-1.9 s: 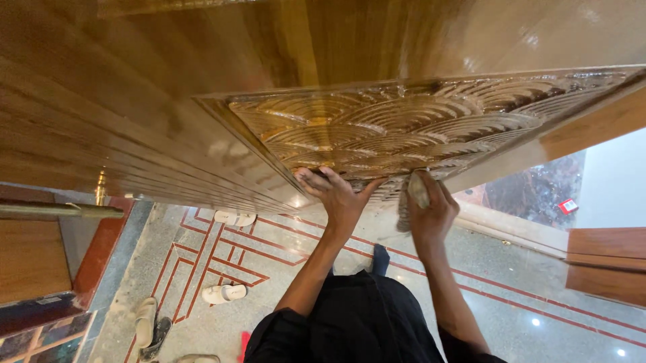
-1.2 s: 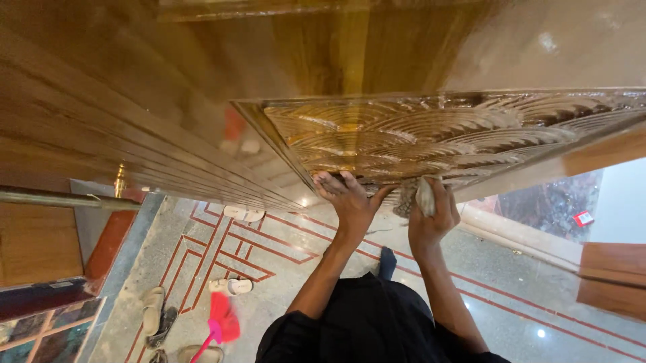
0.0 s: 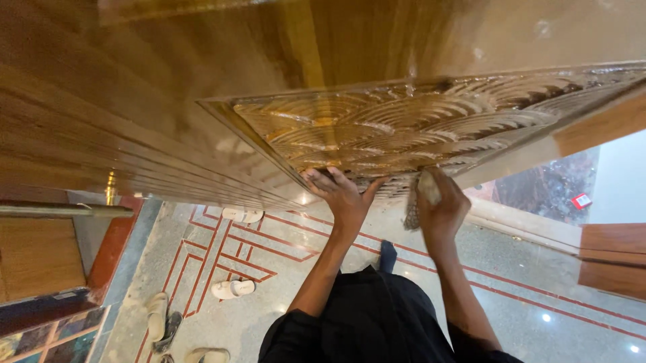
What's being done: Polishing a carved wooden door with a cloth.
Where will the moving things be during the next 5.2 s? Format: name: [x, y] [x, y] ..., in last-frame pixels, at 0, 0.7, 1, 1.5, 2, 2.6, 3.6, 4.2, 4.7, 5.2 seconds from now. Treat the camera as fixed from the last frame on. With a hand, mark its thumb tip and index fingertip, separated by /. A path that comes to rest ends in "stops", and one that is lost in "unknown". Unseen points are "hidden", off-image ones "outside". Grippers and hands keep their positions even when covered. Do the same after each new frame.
grey polishing cloth: [423, 194] [390, 204] [385, 203] [388, 200] [379, 203] [359, 203] [340, 195] [346, 197] [380, 191] [370, 194]
left hand: [384, 178]/[328, 170] [371, 194]/[338, 178] [372, 202]/[372, 193] [376, 202]/[385, 207] [361, 193]/[359, 186] [335, 197]/[338, 188] [325, 183]/[331, 184] [331, 180]/[329, 187] [340, 178]/[331, 186] [353, 176]/[337, 175]
right hand: [425, 184]/[436, 168] [382, 200]/[391, 186] [384, 195]/[388, 181] [384, 194]/[388, 178] [376, 194]/[382, 179] [361, 204]/[364, 186] [338, 193]/[338, 176] [344, 199]/[342, 181] [377, 189]/[384, 169] [367, 183]/[373, 170]

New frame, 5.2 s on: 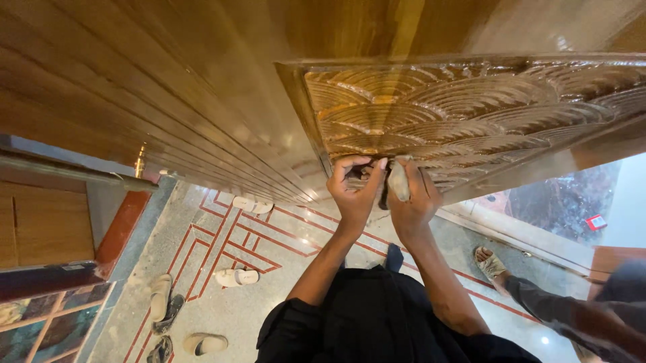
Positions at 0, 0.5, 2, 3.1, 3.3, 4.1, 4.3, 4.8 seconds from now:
grey polishing cloth: [398, 183] [407, 185] [466, 189] [470, 190] [458, 197] [448, 195] [440, 202] [436, 208]
left hand: [383, 163]/[367, 161] [390, 162]/[367, 161] [450, 177]/[397, 167] [437, 172]/[383, 157] [418, 172]/[358, 161] [411, 179]/[373, 164] [410, 181]/[372, 165] [406, 181]/[372, 166]
right hand: [394, 172]/[404, 158] [402, 179]/[415, 166] [470, 178]/[486, 166] [478, 180]/[494, 167] [464, 186]/[479, 177] [443, 181]/[454, 172] [440, 189]/[451, 172] [440, 187]/[447, 173]

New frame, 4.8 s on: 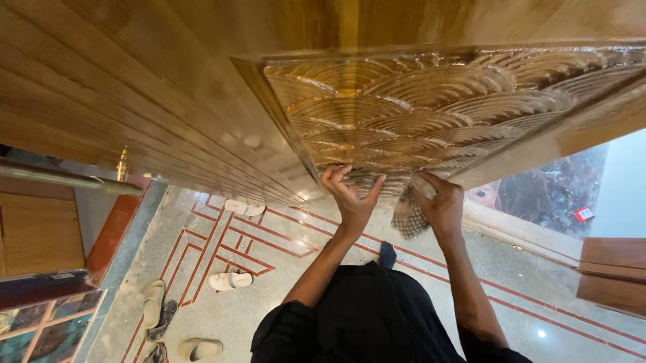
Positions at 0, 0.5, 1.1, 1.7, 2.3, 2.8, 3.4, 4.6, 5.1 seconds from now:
grey polishing cloth: [413, 205] [372, 204] [342, 193] [333, 190] [342, 193] [342, 191] [346, 203] [370, 197] [374, 197]
left hand: [382, 179]/[348, 166] [341, 177]/[333, 176] [326, 184]/[325, 181] [322, 185]/[322, 174] [330, 184]/[335, 183] [332, 182]/[333, 178] [331, 180]/[337, 182] [348, 183]/[350, 186] [358, 183]/[360, 183]
right hand: [415, 184]/[421, 170] [370, 189]/[375, 173] [338, 194]/[341, 177] [332, 188]/[332, 173] [338, 190]/[343, 175] [339, 190]/[340, 173] [338, 199]/[341, 181] [365, 198]/[368, 180] [369, 199]/[373, 181]

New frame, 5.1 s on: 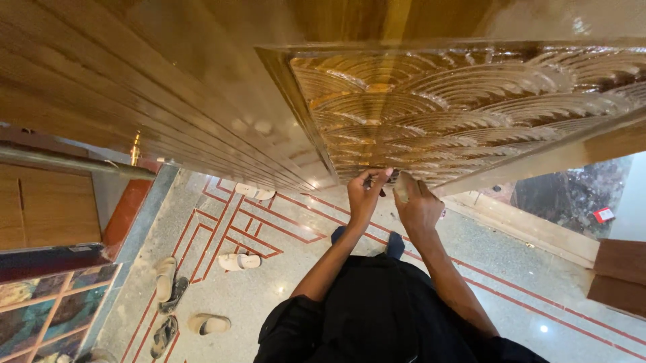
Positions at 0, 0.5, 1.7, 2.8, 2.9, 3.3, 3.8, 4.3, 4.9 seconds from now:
grey polishing cloth: [402, 188] [395, 195] [427, 190] [438, 193] [438, 194] [436, 198] [440, 195] [438, 190] [419, 206]
left hand: [388, 171]/[389, 172] [387, 171]/[389, 175] [407, 173]/[413, 177] [425, 182]/[423, 182] [419, 185]/[419, 180] [424, 191]/[423, 181] [428, 181]/[431, 180] [426, 175]/[428, 176] [401, 173]/[402, 171]
right hand: [396, 189]/[403, 171] [393, 186]/[400, 170] [424, 186]/[432, 177] [434, 190]/[441, 179] [436, 191]/[441, 178] [433, 189]/[437, 177] [438, 184]/[442, 177] [435, 186]/[441, 171] [422, 199]/[432, 186]

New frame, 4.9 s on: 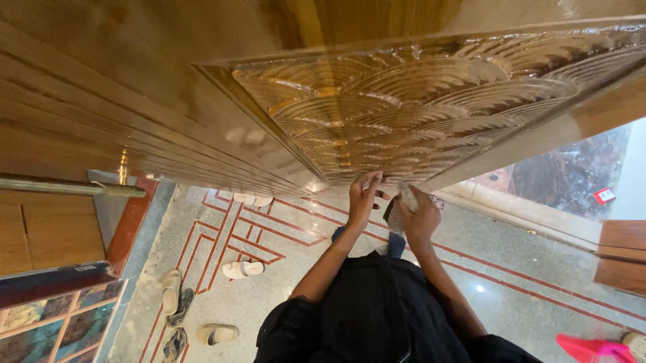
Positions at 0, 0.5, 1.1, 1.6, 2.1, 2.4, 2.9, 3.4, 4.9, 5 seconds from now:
grey polishing cloth: [401, 205] [406, 196] [377, 192] [379, 196] [386, 189] [377, 193] [379, 199] [381, 191] [386, 182] [421, 161]
left hand: [378, 174]/[382, 172] [363, 175]/[365, 179] [370, 180]/[375, 182] [364, 178]/[368, 184] [368, 175]/[371, 180] [372, 175]/[374, 181] [372, 180]/[374, 188] [375, 183]/[378, 186] [351, 178]/[351, 172] [336, 178]/[336, 168]
right hand: [403, 198]/[412, 184] [410, 180]/[415, 175] [374, 192]/[379, 175] [377, 185]/[379, 176] [384, 186]/[385, 174] [375, 186]/[379, 173] [379, 190]/[380, 177] [380, 193]/[381, 179] [379, 186]/[389, 167] [413, 181]/[448, 149]

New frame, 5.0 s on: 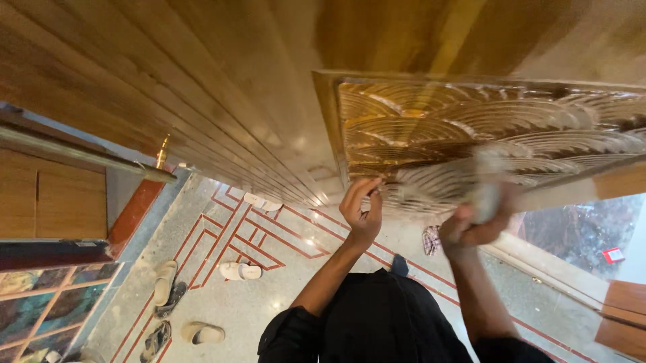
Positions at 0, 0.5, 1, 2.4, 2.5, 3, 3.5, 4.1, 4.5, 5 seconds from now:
grey polishing cloth: [474, 187] [408, 153] [389, 149] [423, 166] [422, 159] [491, 135] [645, 146] [629, 163] outside outside
left hand: [373, 189]/[376, 179] [375, 179]/[369, 162] [369, 170]/[349, 147] [403, 168]/[413, 136] [395, 169]/[409, 127] [418, 183]/[424, 130] [449, 144]/[445, 115] [512, 150]/[540, 133] [587, 146]/[639, 116] [569, 164]/[616, 134]
right hand: [463, 205]/[504, 179] [388, 163]/[401, 148] [384, 153]/[387, 134] [400, 174]/[400, 170] [412, 170]/[410, 171] [503, 138]/[569, 140] outside [603, 154]/outside outside outside

